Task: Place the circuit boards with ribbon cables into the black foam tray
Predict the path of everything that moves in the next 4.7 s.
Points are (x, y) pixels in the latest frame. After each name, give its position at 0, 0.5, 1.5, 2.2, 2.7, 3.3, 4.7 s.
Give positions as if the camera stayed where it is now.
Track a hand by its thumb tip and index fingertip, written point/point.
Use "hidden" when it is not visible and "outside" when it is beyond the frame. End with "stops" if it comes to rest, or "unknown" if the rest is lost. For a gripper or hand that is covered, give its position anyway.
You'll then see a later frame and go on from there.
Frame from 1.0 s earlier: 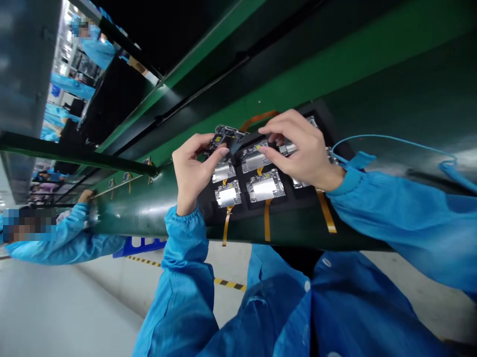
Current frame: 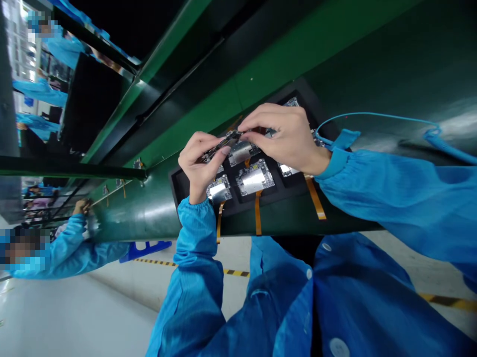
circuit board with orange ribbon cable: (227, 141) (225, 129) (224, 129) (219, 134) (174, 190) (184, 185) (186, 181)
circuit board with orange ribbon cable: (139, 164) (139, 164) (139, 164) (139, 164) (139, 164) (139, 164) (137, 142)
left hand: (230, 146)/(227, 144) (233, 140)/(227, 135) (229, 137)/(222, 150) (223, 142)/(219, 152) (179, 188)/(177, 198) (188, 195)/(178, 187) (143, 136)/(128, 143)
right hand: (238, 134)/(235, 138) (227, 126)/(247, 129) (231, 123)/(250, 130) (225, 139)/(247, 135) (245, 131)/(249, 136) (243, 135)/(250, 137) (238, 139)/(248, 144)

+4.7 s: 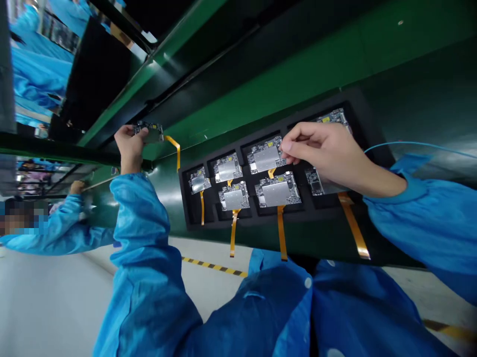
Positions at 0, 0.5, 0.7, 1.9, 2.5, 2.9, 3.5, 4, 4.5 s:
circuit board with orange ribbon cable: (148, 132) (238, 144) (252, 146) (271, 165) (262, 157) (264, 157) (267, 150) (188, 178) (195, 210)
left hand: (153, 124)/(136, 130) (228, 149)/(209, 145) (237, 154)/(219, 146) (265, 168)/(244, 160) (262, 161)/(251, 155) (261, 162)/(249, 150) (258, 159)/(247, 144) (193, 180)/(185, 166) (202, 211)/(189, 195)
right hand: (274, 149)/(283, 155) (272, 152)/(273, 141) (269, 153)/(271, 139) (268, 150)/(273, 153) (265, 155)/(277, 149) (266, 154)/(280, 157) (273, 151)/(288, 150) (277, 138)/(283, 147) (268, 150)/(279, 151)

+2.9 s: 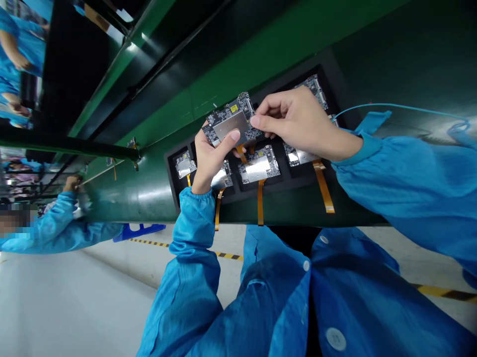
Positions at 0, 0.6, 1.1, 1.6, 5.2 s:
circuit board with orange ribbon cable: (232, 123) (234, 114) (167, 147) (185, 187) hidden
left hand: (237, 134)/(229, 127) (233, 132)/(226, 121) (171, 157)/(165, 146) (190, 194)/(178, 181) unknown
right hand: (236, 121)/(255, 129) (238, 114)/(261, 119) (243, 102)/(256, 117) (239, 119)/(253, 122) unknown

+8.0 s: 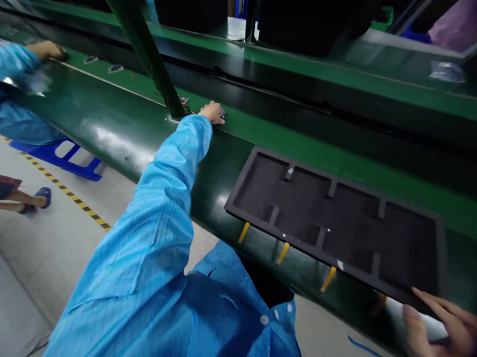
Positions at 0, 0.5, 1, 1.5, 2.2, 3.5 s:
circuit board with orange ribbon cable: (220, 113) (226, 113) (233, 113) (345, 105) (403, 188) (403, 175)

